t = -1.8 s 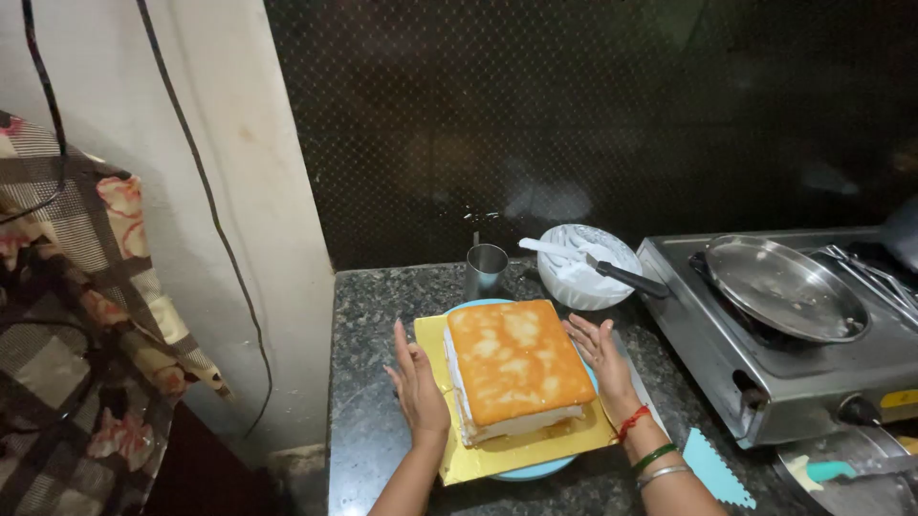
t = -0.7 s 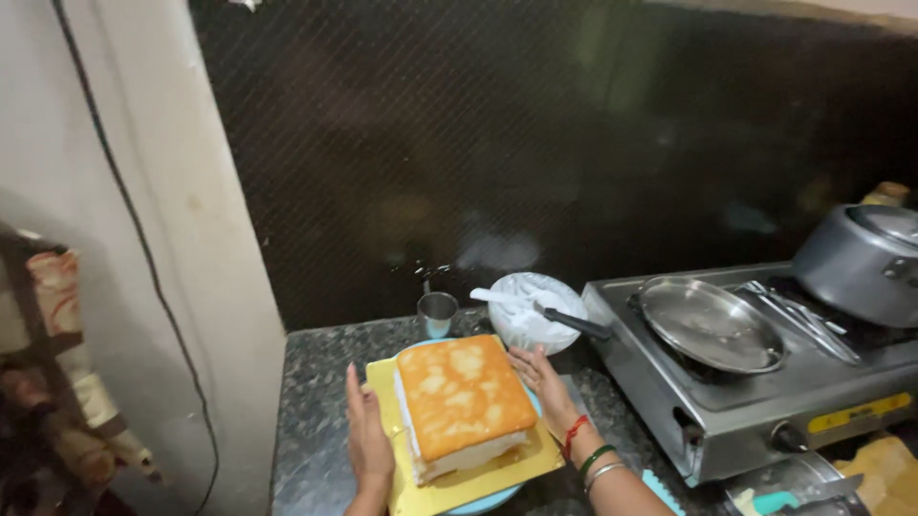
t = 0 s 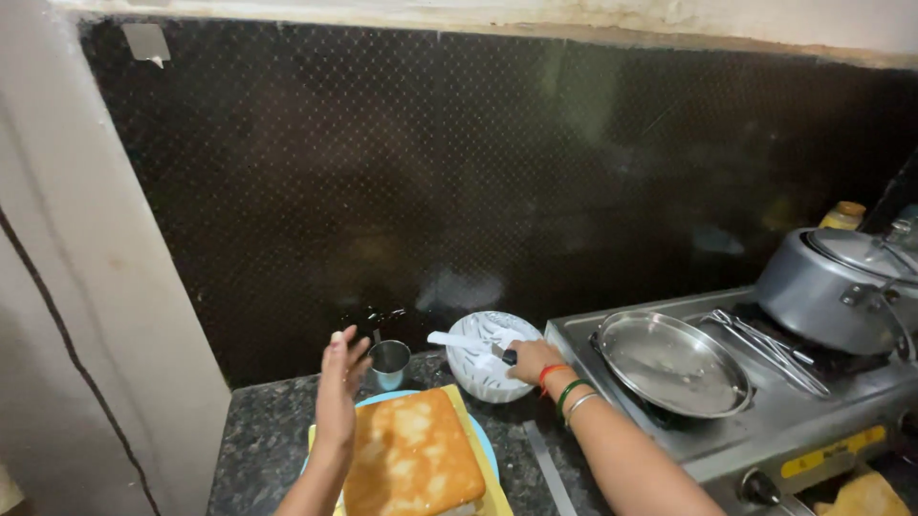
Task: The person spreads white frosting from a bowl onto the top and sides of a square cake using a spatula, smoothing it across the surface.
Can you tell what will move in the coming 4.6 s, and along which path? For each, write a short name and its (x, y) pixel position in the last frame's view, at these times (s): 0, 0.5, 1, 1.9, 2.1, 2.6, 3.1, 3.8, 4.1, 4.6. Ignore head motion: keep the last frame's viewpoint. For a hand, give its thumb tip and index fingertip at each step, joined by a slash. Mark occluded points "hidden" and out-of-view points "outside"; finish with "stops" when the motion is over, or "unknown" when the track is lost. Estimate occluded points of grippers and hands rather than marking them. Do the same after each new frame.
black-handled icing spatula: (496, 350) (534, 296) (526, 323) (529, 349) (537, 338) (491, 340) (469, 381) (475, 381) (441, 384) (426, 385)
square layer cake on yellow board: (410, 462) (410, 462) (410, 462) (410, 462) (410, 462) (410, 462) (430, 437) (402, 459) stops
light blue cake turntable: (402, 472) (402, 472) (402, 472) (402, 472) (402, 472) (402, 472) (423, 465) (406, 477) stops
left hand: (333, 343)/(351, 330) (412, 313)/(428, 329) (439, 303)/(446, 328) (424, 289)/(435, 313) (349, 301)/(380, 310) (258, 450)/(270, 461) (275, 487)/(317, 496) (215, 485)/(253, 491) (255, 479)/(298, 499) (256, 480)/(303, 497)
right hand: (509, 376)/(511, 353) (538, 310)/(547, 301) (525, 333)/(539, 330) (539, 359)/(528, 345) (536, 346)/(534, 329) (499, 332)/(492, 336) (483, 376)/(462, 380) (487, 373)/(470, 376) (455, 374)/(440, 382) (444, 370)/(428, 383)

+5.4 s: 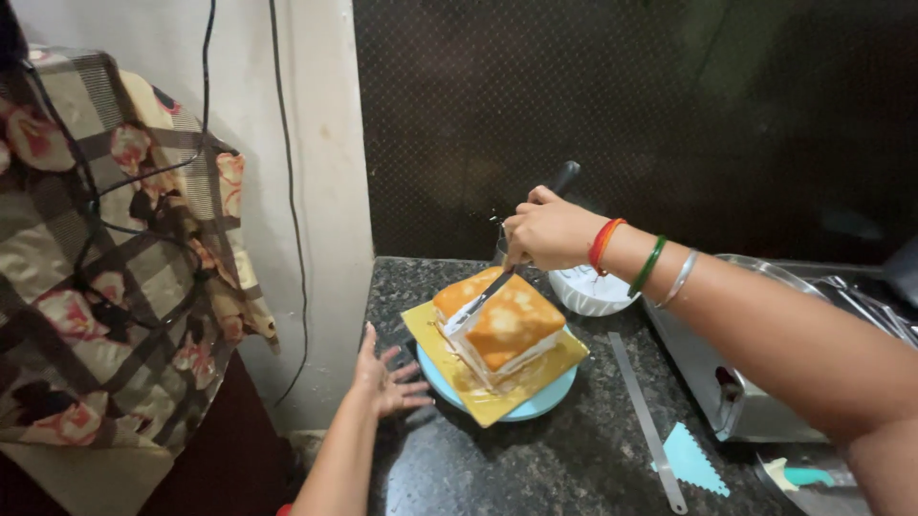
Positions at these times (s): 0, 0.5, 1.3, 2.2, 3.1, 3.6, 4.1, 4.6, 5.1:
black-handled icing spatula: (514, 265) (509, 261) (458, 267) (437, 261) (450, 283) (453, 264) (454, 260) (450, 284) (462, 278)
left hand: (369, 325)/(397, 348) (380, 332)/(407, 364) (404, 341)/(425, 368) (429, 364)/(430, 373) (429, 363)/(431, 372) (429, 363)/(431, 372) (429, 360)/(431, 369) (434, 351)/(437, 363) (432, 349)/(435, 362)
right hand: (532, 260)/(514, 273) (526, 255)/(513, 269) (458, 270)/(468, 260) (445, 269)/(454, 260) (448, 297)/(464, 291) (450, 278)/(464, 269) (453, 271)/(467, 263) (453, 300)/(467, 294) (459, 294)/(474, 286)

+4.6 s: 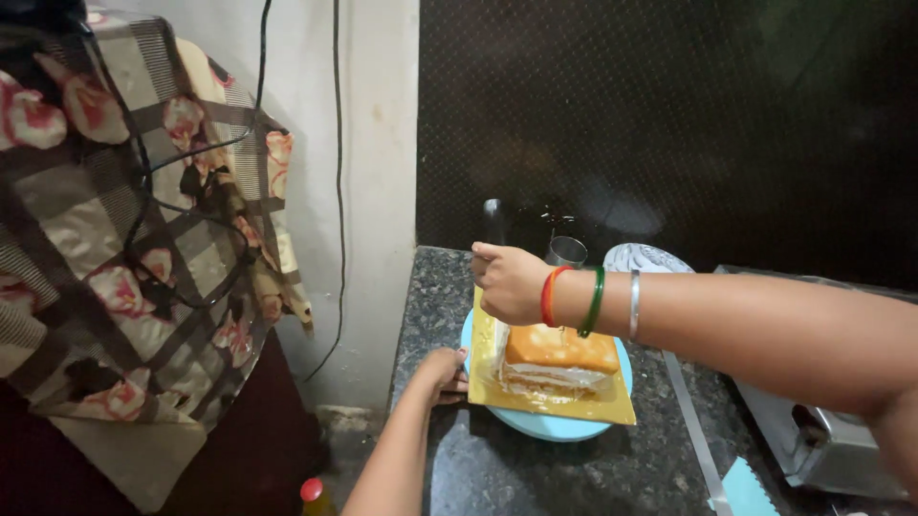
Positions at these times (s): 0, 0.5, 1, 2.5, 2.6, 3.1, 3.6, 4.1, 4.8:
black-handled icing spatula: (495, 287) (508, 281) (509, 270) (702, 235) (690, 239) (674, 261) (689, 249) (691, 259) (686, 256)
left hand: (466, 351)/(467, 362) (463, 348)/(465, 362) (465, 349)/(465, 363) (464, 239)/(458, 246) (452, 246)/(449, 256) (435, 261)/(432, 271) (427, 263)/(426, 273) (422, 277)/(427, 293) (434, 285)/(434, 307)
right hand: (497, 305)/(512, 299) (503, 298)/(520, 291) (509, 282)/(522, 274) (706, 229)/(708, 229) (694, 232)/(697, 233) (674, 252)/(674, 256) (686, 244)/(686, 247) (689, 257)/(691, 260) (687, 257)/(686, 258)

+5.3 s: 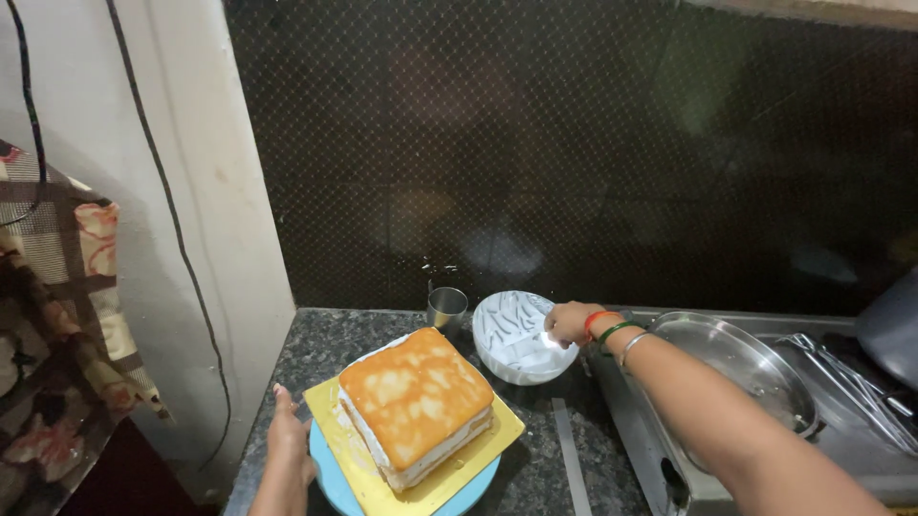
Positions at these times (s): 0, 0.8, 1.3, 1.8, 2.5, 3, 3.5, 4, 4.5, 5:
black-handled icing spatula: (558, 333) (528, 309) (373, 327) (314, 339) (312, 340) (325, 378) (317, 381) (318, 357) (558, 296) (582, 308)
square layer cake on yellow board: (416, 407) (422, 406) (436, 397) stops
light blue cake turntable: (406, 436) (411, 437) (426, 428) (416, 425) stops
left hand: (279, 389)/(297, 405) (271, 386)/(290, 400) (290, 390)/(315, 409) (285, 393)/(314, 410) (282, 393)/(316, 412) (282, 391)/(315, 410) (283, 389)/(315, 409) (281, 387)/(313, 407) (298, 316)/(319, 328) (477, 292)/(498, 320)
right hand: (558, 341)/(554, 340) (541, 297)/(525, 312) (386, 314)/(385, 323) (324, 361)/(339, 346) (311, 357)/(327, 341) (328, 401)/(346, 383) (325, 402)/(342, 384) (322, 392)/(341, 381) (569, 287)/(568, 288) (586, 304)/(587, 302)

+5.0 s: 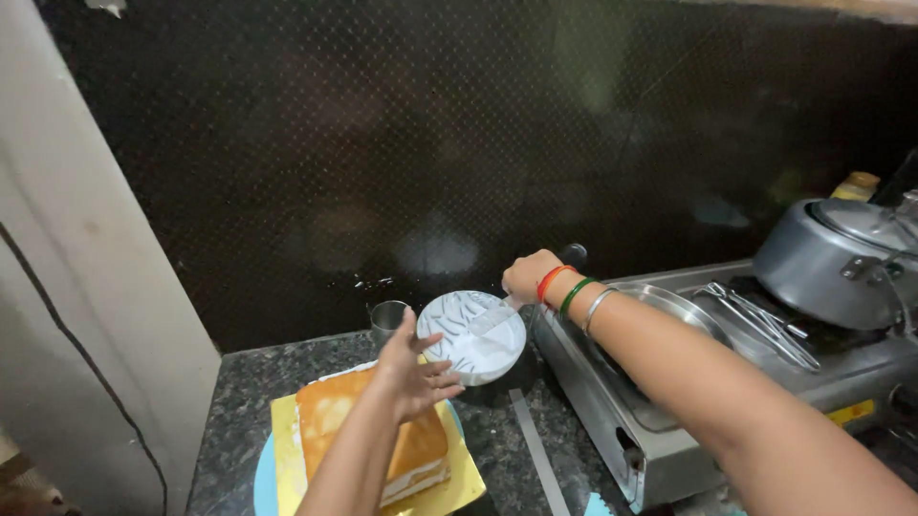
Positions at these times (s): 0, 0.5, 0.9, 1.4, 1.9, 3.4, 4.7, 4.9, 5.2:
black-handled icing spatula: (514, 302) (504, 296) (507, 295) (527, 298) (529, 298) (374, 355) (311, 357) (330, 356) (328, 366)
square layer cake on yellow board: (370, 439) (370, 439) (370, 439) (370, 439) (370, 439) (415, 384) (418, 400) stops
light blue cake turntable: (360, 466) (360, 466) (360, 466) (360, 466) (360, 466) (411, 407) (410, 417) stops
white frosting bowl: (472, 337) (477, 329) (482, 324) (485, 320) (503, 316) stops
left hand: (407, 309)/(436, 331) (435, 312)/(449, 340) (440, 303)/(465, 320) (436, 297)/(470, 305) (400, 278)/(426, 288) (312, 411)/(332, 427) (331, 422)/(339, 425) stops
right hand: (517, 298)/(518, 295) (494, 292)/(500, 296) (496, 295)/(504, 296) (527, 304)/(524, 301) (534, 295)/(536, 302) (383, 343)/(388, 353) (334, 364)/(340, 341) (350, 374)/(363, 357) (348, 384)/(352, 367)

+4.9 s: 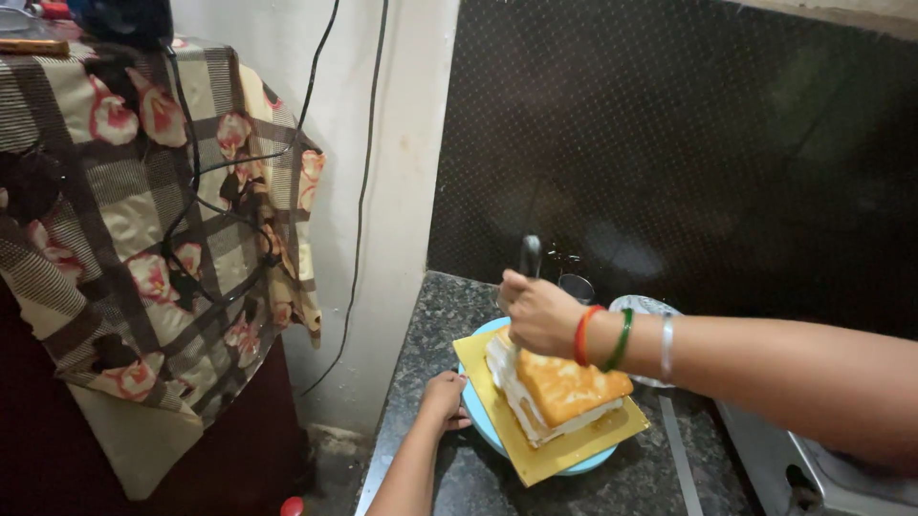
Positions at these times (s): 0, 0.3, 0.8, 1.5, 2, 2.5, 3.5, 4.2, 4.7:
black-handled icing spatula: (516, 314) (520, 321) (543, 329) (760, 325) (823, 404) (759, 367) (721, 366) (621, 355) (522, 382)
square layer cake on yellow board: (558, 386) (558, 386) (558, 386) (558, 386) (558, 386) (558, 386) (558, 386) (555, 408) (550, 402)
light blue cake turntable: (542, 398) (542, 398) (542, 398) (542, 398) (542, 398) (542, 398) (542, 398) (537, 432) (532, 423)
left hand: (465, 376)/(470, 382) (463, 374)/(468, 380) (467, 366)/(470, 374) (534, 305)/(523, 308) (647, 325)/(624, 325) (650, 302)/(636, 323) (599, 282)/(590, 314) (436, 368)/(437, 393) (434, 374)/(443, 395)
right hand: (529, 337)/(545, 328) (534, 344)/(539, 331) (554, 350)/(553, 339) (761, 326)/(759, 342) (834, 406)/(849, 424) (762, 366)/(768, 380) (725, 371)/(716, 369) (668, 344)/(621, 357) (529, 383)/(546, 372)

